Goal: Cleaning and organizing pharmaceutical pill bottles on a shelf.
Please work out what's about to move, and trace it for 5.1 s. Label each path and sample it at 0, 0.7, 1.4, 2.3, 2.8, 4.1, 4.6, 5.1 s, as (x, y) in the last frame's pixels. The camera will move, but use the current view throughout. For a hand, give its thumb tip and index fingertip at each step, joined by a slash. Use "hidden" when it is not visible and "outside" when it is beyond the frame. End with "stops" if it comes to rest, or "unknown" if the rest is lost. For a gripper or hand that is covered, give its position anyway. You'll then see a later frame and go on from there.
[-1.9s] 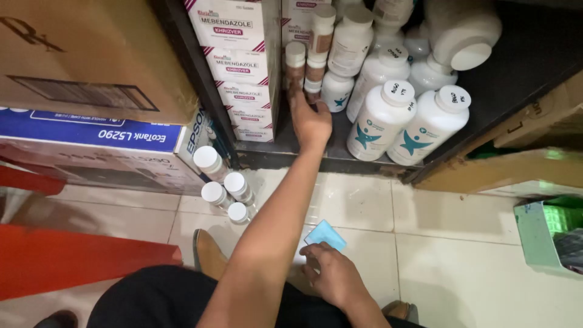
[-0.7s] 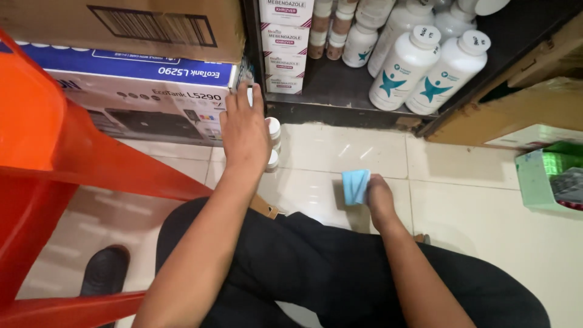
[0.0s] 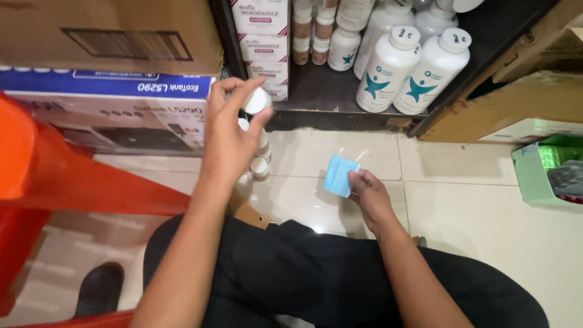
folded blue cloth: (341, 176) (358, 153) (380, 151) (360, 149) (335, 186) (340, 184) stops
small white pill bottle with peach label: (255, 102) (354, 175) (356, 162) (342, 148) (337, 85) (305, 20) stops
left hand: (270, 116)/(263, 78) (345, 152)/(362, 153) (361, 154)/(354, 148) (336, 142)/(353, 143) (356, 96)/(338, 72) (325, 71)/(326, 59) (306, 89)/(310, 70) (304, 87)/(318, 67)
right hand: (349, 173)/(347, 172) (358, 166)/(360, 153) (387, 145)/(386, 142) (353, 159)/(355, 154) (335, 193)/(335, 187) (342, 190)/(339, 185) stops

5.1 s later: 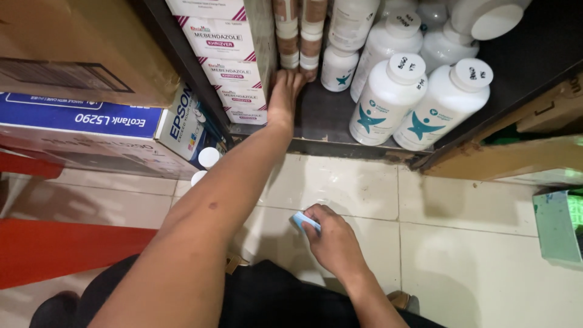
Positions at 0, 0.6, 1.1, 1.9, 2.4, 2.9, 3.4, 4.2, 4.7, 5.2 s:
folded blue cloth: (305, 221) (304, 223) (305, 222) (305, 223) (306, 222) (303, 229) (316, 215) (335, 201) (333, 201) (313, 206)
small white pill bottle with peach label: (200, 179) (200, 179) hidden hidden hidden (199, 183) (279, 213) (328, 210) (315, 218) (305, 191)
left hand: (283, 94)/(300, 70) (281, 100)/(302, 73) (281, 104)/(293, 80) (318, 54)/(318, 47) (309, 60)/(313, 59) (199, 196)/(197, 168) (272, 203)/(285, 170) (307, 182)/(333, 192) (300, 176)/(349, 191) (287, 182)/(323, 186)
right hand: (307, 227)/(305, 220) (307, 229)/(303, 222) (308, 228)/(306, 220) (307, 230)/(305, 222) (309, 226)/(306, 219) (306, 229)/(308, 223) (318, 213)/(324, 209) (335, 207)/(333, 199) (336, 212)/(330, 202) (305, 219)/(307, 213)

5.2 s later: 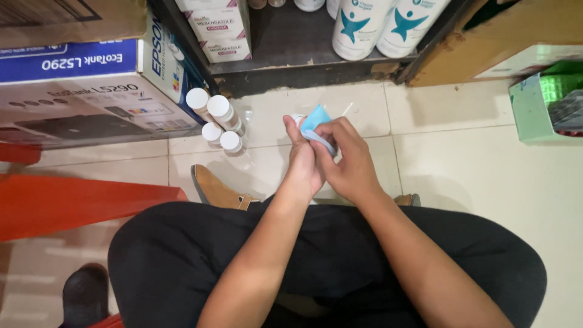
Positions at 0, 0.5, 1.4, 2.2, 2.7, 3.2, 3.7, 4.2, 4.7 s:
folded blue cloth: (316, 127) (358, 113) (370, 117) (345, 128) (336, 131) (332, 132) (322, 153) (339, 119) (355, 118)
small white pill bottle with peach label: (302, 126) (317, 115) (334, 115) hidden hidden hidden hidden hidden hidden
small white pill bottle with peach label: (221, 110) (221, 110) (221, 110) (221, 110) (221, 110) (221, 110) (228, 114) (316, 119) (334, 121)
left hand: (282, 120)/(318, 118) (323, 106)/(326, 118) (353, 135)/(333, 101) outside unknown
right hand: (311, 143)/(312, 135) (363, 113)/(364, 111) (371, 115)/(374, 109) (343, 136)/(342, 127) (335, 137)/(333, 131) (332, 139)/(330, 133) (324, 155)/(325, 149) (340, 120)/(341, 115) (347, 120)/(348, 109)

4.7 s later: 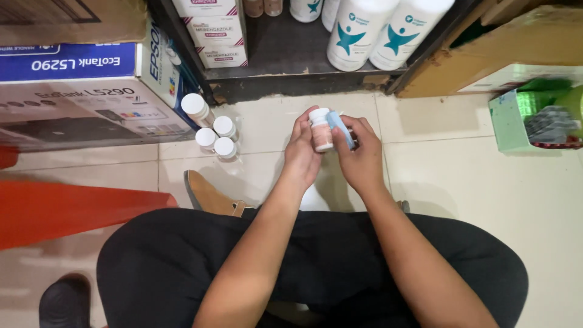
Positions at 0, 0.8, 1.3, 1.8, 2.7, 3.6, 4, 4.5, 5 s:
folded blue cloth: (341, 129) (342, 123) (343, 120) (348, 112) (357, 119) (304, 181) stops
small white pill bottle with peach label: (322, 130) (324, 128) (327, 121) (332, 125) (329, 112) (322, 113) outside hidden hidden
left hand: (301, 124)/(310, 107) (303, 110)/(317, 114) (312, 110)/(337, 111) (342, 136)/(335, 110) (321, 110)/(332, 113) (334, 127)/(315, 97) (287, 100)/(290, 88) (311, 110)/(314, 98) (301, 112)/(306, 99)
right hand: (333, 130)/(335, 120) (340, 128)/(336, 114) (342, 128)/(342, 113) (355, 119)/(353, 111) (352, 124)/(352, 121) (318, 136)/(336, 105) outside outside outside

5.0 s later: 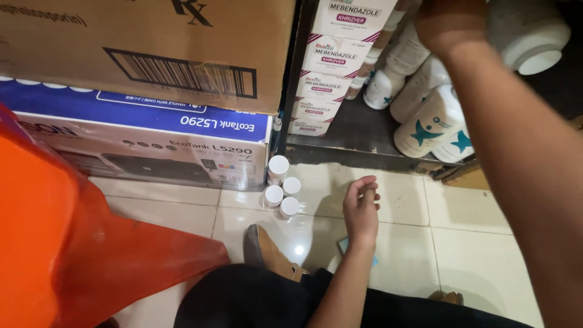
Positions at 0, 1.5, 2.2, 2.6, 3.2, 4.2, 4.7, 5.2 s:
folded blue cloth: (346, 248) (359, 239) (442, 235) (420, 206) (449, 213) (420, 211) (426, 215) (427, 216)
small white pill bottle with peach label: (278, 169) (346, 177) (381, 209) (398, 225) (390, 214) (401, 215) (392, 209) (407, 210)
left hand: (370, 190)/(376, 179) (348, 180)/(328, 144) (385, 191)/(382, 195) (428, 228)/(395, 207) (400, 209)/(389, 197) (397, 184)/(414, 185) (386, 189)/(390, 194) (404, 186)/(418, 206)
right hand: (431, 3)/(431, 4) (338, 262)/(350, 241) (456, 217)/(441, 209) (428, 220)/(425, 209) (442, 205)/(446, 206) (411, 213)/(402, 209) (413, 215)/(413, 204) (415, 211)/(409, 202)

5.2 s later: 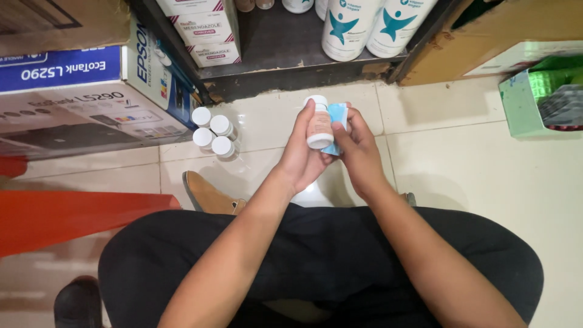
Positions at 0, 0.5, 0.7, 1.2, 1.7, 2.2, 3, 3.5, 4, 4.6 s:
folded blue cloth: (337, 123) (320, 120) (314, 130) (353, 115) (333, 147) (315, 201) (315, 201) (315, 201) (315, 201) hidden
small white pill bottle with peach label: (318, 122) (301, 119) (301, 115) (330, 126) (306, 105) (300, 4) outside outside (254, 10) (252, 12)
left hand: (308, 94)/(337, 115) (285, 100)/(313, 119) (286, 103)/(312, 119) (345, 142)/(338, 109) (322, 112)/(300, 88) (301, 66)/(274, 38) (342, 121)/(343, 109) (340, 122)/(341, 111) (345, 165)/(335, 150) (351, 178)/(329, 158)
right hand: (337, 122)/(331, 113) (320, 135)/(320, 126) (318, 140)/(317, 132) (348, 122)/(353, 115) (338, 156)/(344, 145) (293, 45)/outside outside outside (249, 29)/(262, 9) (268, 53)/(274, 23)

